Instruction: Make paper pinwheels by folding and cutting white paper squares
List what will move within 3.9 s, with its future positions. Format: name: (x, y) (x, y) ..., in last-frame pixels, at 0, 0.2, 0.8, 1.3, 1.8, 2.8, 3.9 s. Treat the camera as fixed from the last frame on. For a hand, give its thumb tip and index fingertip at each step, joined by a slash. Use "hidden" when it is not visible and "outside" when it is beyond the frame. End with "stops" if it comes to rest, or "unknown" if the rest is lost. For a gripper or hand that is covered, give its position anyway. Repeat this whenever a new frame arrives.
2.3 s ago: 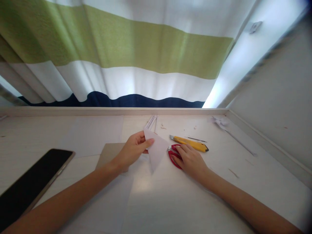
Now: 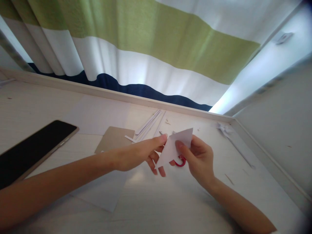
white paper square: (175, 147) (170, 145) (169, 144) (169, 144) (170, 145) (169, 150) (166, 152)
left hand: (171, 136)/(175, 164) (168, 142)/(171, 143) (169, 136)/(173, 133) (170, 143)/(172, 139) (169, 148)/(175, 144) (165, 158)/(170, 162) (171, 144)/(171, 149)
right hand: (178, 145)/(175, 141) (174, 146)/(172, 142) (184, 148)/(177, 139) (179, 149)/(173, 138) (172, 150)/(175, 144) (172, 150)/(173, 148) (168, 157)/(171, 152)

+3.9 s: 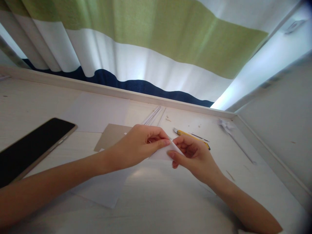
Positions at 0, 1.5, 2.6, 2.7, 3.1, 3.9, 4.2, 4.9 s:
white paper square: (166, 150) (171, 145) (167, 149) (167, 147) (167, 146) (162, 127) (154, 131) (155, 134)
red-handled scissors: (178, 157) (178, 157) (178, 157) (178, 157) (178, 157) (178, 157) (174, 145) (168, 134)
left hand: (171, 142)/(171, 147) (170, 142)/(163, 154) (168, 143)/(155, 154) (167, 142)/(154, 154) (167, 139)/(153, 152) (159, 127)/(161, 131) (155, 128)/(154, 132) (156, 130)/(156, 131)
right hand: (168, 155)/(172, 149) (168, 151)/(175, 147) (171, 149)/(176, 152) (172, 150)/(174, 153) (174, 148)/(177, 153) (171, 140)/(170, 137) (174, 147)/(180, 147) (171, 139)/(167, 140)

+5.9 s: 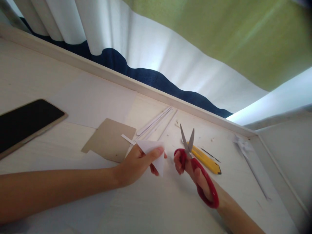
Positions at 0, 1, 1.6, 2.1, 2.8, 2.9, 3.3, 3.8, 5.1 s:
white paper square: (154, 153) (153, 154) (152, 156) (152, 157) (152, 157) (152, 157) (152, 157) (157, 154) (160, 157)
red-handled scissors: (184, 169) (184, 173) (183, 176) (183, 177) (183, 177) (184, 177) (183, 176) (185, 151) (182, 154)
left hand: (164, 148)/(165, 159) (162, 150)/(164, 161) (162, 155)/(165, 165) (162, 156)/(166, 168) (163, 156)/(170, 164) (163, 157)/(170, 164) (163, 157)/(170, 166) (172, 166)/(172, 149) (168, 158)/(169, 149)

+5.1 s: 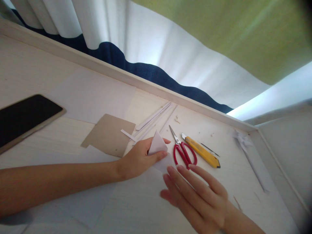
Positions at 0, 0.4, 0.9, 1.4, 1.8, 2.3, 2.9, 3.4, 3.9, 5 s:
white paper square: (160, 151) (157, 148) (168, 161) (169, 162) (174, 160) (172, 161) (177, 157) (186, 147) (184, 136) (157, 131)
red-handled scissors: (181, 148) (181, 148) (181, 148) (181, 148) (181, 148) (181, 148) (181, 148) (181, 148) (181, 148) (189, 154)
left hand: (168, 152)/(169, 143) (165, 143)/(165, 139) (166, 156)/(168, 147) (167, 160)/(171, 146) (167, 161)/(173, 157) (167, 148)/(165, 164) (172, 169)/(172, 172) (174, 149)/(163, 169) (151, 121)/(158, 145) (164, 144)/(150, 161)
right hand: (169, 196)/(166, 186) (178, 183)/(168, 167) (184, 169)/(180, 165) (183, 164)/(184, 164) (190, 146)/(189, 145) (180, 155)/(180, 154) (190, 144)/(186, 159) (203, 143)/(200, 161) (213, 147)/(203, 164) (188, 157)/(188, 152)

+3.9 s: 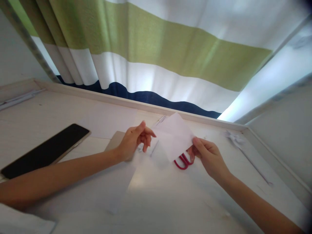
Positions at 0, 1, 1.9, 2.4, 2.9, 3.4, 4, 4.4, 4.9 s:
white paper square: (173, 136) (154, 135) (161, 150) (143, 127) (138, 125) (136, 124) (136, 125) stops
red-handled scissors: (182, 159) (182, 153) (191, 151) (180, 161) (172, 184) stops
left hand: (148, 127)/(155, 143) (160, 143)/(152, 158) (164, 168)/(150, 186) (153, 143)/(144, 165) (149, 140)/(146, 165) (149, 140)/(140, 166) (150, 140)/(142, 167) (150, 141)/(141, 170) (150, 142)/(143, 168)
right hand: (192, 140)/(190, 154) (182, 154)/(182, 151) (172, 158)/(179, 151) (187, 159)/(169, 159) (172, 189)/(156, 189) (172, 194)/(160, 191) (170, 193)/(160, 193) (168, 190)/(159, 193) (169, 189)/(160, 195)

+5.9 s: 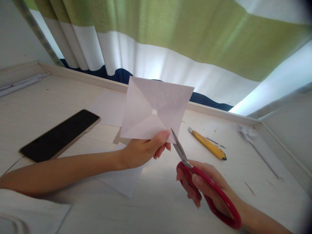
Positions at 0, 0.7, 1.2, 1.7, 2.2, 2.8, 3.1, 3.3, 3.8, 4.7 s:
white paper square: (156, 112) (155, 112) (154, 113) (154, 113) (156, 112) (163, 108) (164, 108) (164, 107) (164, 107) (163, 112)
red-handled scissors: (192, 172) (191, 172) (191, 172) (189, 168) (192, 166) (189, 167) stops
left hand: (167, 132)/(164, 155) (166, 132)/(159, 154) (165, 132)/(164, 153) (165, 131)/(161, 154) (167, 135)/(169, 150) (166, 133)/(168, 153) (167, 133)/(169, 152) (167, 133)/(170, 151) (167, 129)/(167, 152) (168, 135)/(166, 156)
right hand: (191, 174)/(179, 182) (190, 175)/(180, 183) (188, 173)/(183, 186) (186, 173)/(183, 186) (188, 169)/(186, 184) (186, 171)/(181, 185) (183, 173)/(182, 188) (182, 172)/(183, 187) (181, 171)/(182, 183) (183, 178)/(181, 177)

